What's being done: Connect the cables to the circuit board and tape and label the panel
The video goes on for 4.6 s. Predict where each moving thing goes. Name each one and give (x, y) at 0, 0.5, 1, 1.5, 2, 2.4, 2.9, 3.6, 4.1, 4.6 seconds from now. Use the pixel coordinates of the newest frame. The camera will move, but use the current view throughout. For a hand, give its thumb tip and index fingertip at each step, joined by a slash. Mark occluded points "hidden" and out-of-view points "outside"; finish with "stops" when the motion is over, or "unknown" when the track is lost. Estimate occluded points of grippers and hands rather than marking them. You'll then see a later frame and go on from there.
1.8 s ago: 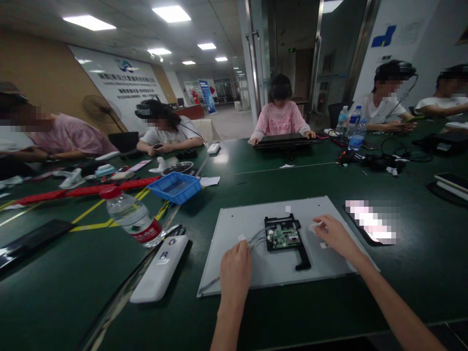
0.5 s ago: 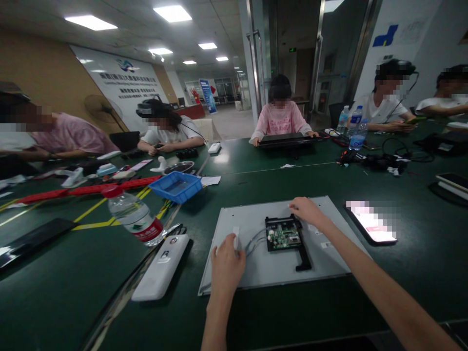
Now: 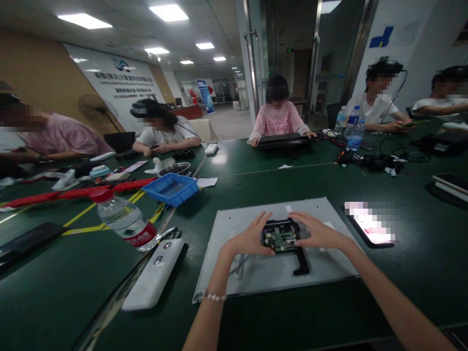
small white tape piece: (289, 209) (289, 209) (289, 209) (289, 209) (289, 209) (289, 209) (289, 209) (289, 209) (288, 208) (271, 217)
right hand: (299, 241)/(289, 216) (300, 249)/(290, 214) (311, 231)/(305, 229) (311, 230)/(307, 228) (311, 225)/(308, 222) (313, 233)/(308, 229) (316, 233)/(311, 229) (304, 216)/(299, 209) (290, 208)/(288, 209) (276, 221)/(275, 222)

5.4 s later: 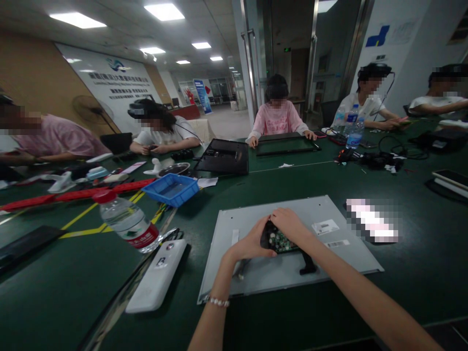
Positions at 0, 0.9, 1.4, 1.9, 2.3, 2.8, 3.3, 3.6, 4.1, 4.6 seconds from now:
short white tape strip: (317, 228) (317, 228) (317, 228) (318, 228) (317, 229) (310, 229) (306, 235) stops
left hand: (275, 257)/(273, 215) (275, 257)/(272, 216) (274, 257)/(271, 215) (289, 247)/(292, 222) (300, 253)/(306, 237) (299, 252)/(307, 237) (297, 253)/(310, 237) (298, 253)/(307, 240) stops
right hand: (275, 221)/(273, 222) (277, 221)/(275, 222) (276, 222)/(275, 219) (322, 227)/(315, 220) (320, 226)/(316, 224) (314, 230)/(312, 230) (306, 238)/(305, 235) stops

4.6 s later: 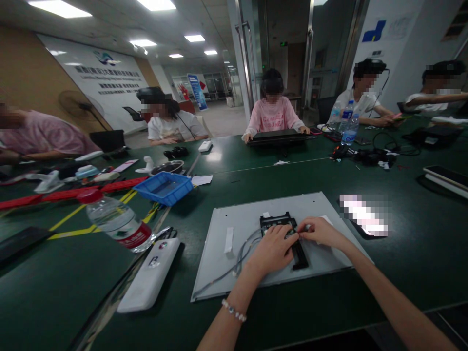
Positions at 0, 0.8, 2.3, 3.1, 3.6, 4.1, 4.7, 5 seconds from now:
long white tape strip: (229, 241) (229, 241) (243, 249) (247, 255) (246, 254) (244, 253) (246, 254) (242, 247)
short white tape strip: (299, 233) (300, 236) (300, 236) (300, 236) (300, 236) (300, 235) (310, 230) (311, 229)
left hand: (291, 250)/(301, 238) (233, 228)/(235, 216) (242, 258)/(248, 247) (248, 259)/(245, 242) (250, 260)/(245, 243) (249, 257)/(245, 243) (254, 262)/(251, 247) (252, 263)/(254, 253)
right hand: (302, 235)/(299, 233) (304, 228)/(301, 228) (255, 276)/(247, 265) (255, 318)/(250, 273) (310, 231)/(303, 225) (303, 237)/(299, 233) (312, 228)/(311, 227) (304, 221)/(299, 217)

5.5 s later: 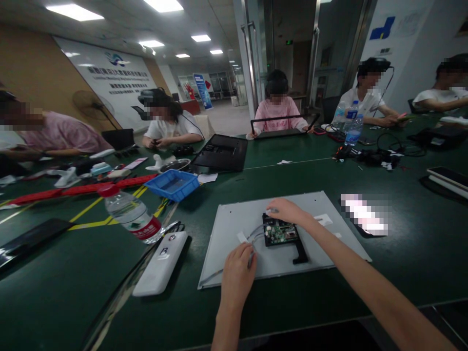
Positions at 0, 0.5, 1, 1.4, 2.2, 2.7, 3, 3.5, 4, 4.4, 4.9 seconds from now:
long white tape strip: (244, 240) (243, 239) (236, 239) (225, 235) (228, 240) stops
small white tape piece: (269, 212) (279, 203) (312, 210) (313, 212) (313, 212) (313, 210) (299, 206) (281, 211) stops
left hand: (253, 255)/(256, 251) (254, 255)/(257, 251) (241, 248)/(246, 244) (235, 246)/(239, 244) (268, 218)/(271, 209) (277, 224)/(275, 210) (277, 224)/(275, 213) stops
right hand: (270, 214)/(268, 212) (282, 205)/(278, 206) (323, 221)/(311, 212) (316, 225)/(310, 216) (320, 221)/(314, 216) (320, 215)/(315, 215) (303, 209)/(299, 209) (288, 215)/(286, 218) (290, 215)/(286, 216) (284, 214)/(285, 217) (284, 214)/(280, 214)

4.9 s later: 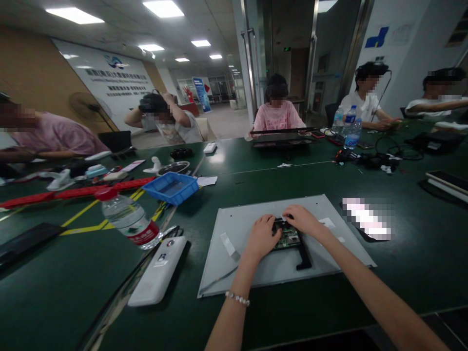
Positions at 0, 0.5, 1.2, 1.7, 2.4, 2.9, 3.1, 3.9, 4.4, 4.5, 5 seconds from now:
small white tape piece: (284, 215) (285, 215) (285, 215) (285, 215) (285, 215) (285, 215) (285, 215) (286, 215) (287, 212) (285, 205) (290, 207)
short white tape strip: (315, 230) (315, 230) (313, 230) (306, 232) (303, 233) (303, 233) (303, 234) (301, 233) (306, 235) (310, 232) (314, 226)
left hand: (280, 230)/(278, 218) (280, 229)/(278, 217) (280, 228)/(279, 218) (283, 227)/(289, 219) (297, 243)/(304, 237) (298, 245)/(307, 240) (298, 246)/(306, 242) (283, 223)/(287, 216) (285, 214)/(285, 217) (286, 210)/(286, 213) (284, 210)/(287, 209)
right hand: (286, 218)/(282, 218) (314, 220)/(308, 216) (315, 232)/(311, 228) (310, 231)/(305, 231) (305, 235)/(301, 235) (307, 237)/(301, 235) (307, 237)/(301, 235) (306, 237)/(302, 232) (309, 231)/(308, 234) (311, 230)/(310, 232) (316, 222)/(314, 226)

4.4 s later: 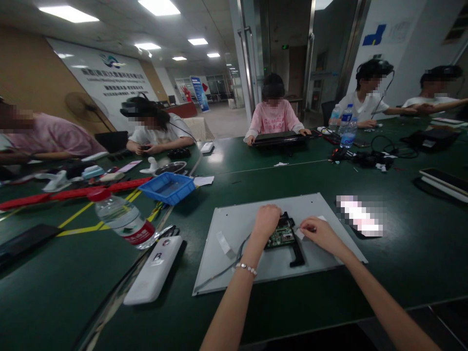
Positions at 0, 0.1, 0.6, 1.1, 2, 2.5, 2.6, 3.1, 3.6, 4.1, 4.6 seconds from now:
long white tape strip: (224, 245) (224, 245) (224, 245) (227, 244) (233, 244) (245, 249) (246, 249) (249, 255) (244, 251) (239, 246) (239, 246)
short white tape strip: (300, 234) (303, 231) (307, 225) (304, 231) (305, 231) (307, 232) (308, 232) (307, 231) (306, 231) (305, 229) (297, 233)
left hand: (280, 213)/(279, 217) (280, 209)/(280, 213) (278, 209)/(282, 208) (243, 227)/(241, 214) (236, 253)/(240, 248) (243, 249)/(242, 240) (244, 252)/(243, 241) (245, 256)/(246, 242) (250, 239)/(249, 225) (283, 232)/(289, 221) (291, 243)/(299, 235)
right hand: (303, 230)/(301, 232) (305, 229)/(304, 231) (309, 220)/(308, 225) (303, 236)/(298, 227) (307, 235)/(303, 234) (309, 231)/(304, 229) (310, 229)/(306, 227) (311, 235)/(306, 231) (310, 234)/(305, 226) (307, 232)/(303, 231) (299, 234)/(295, 235)

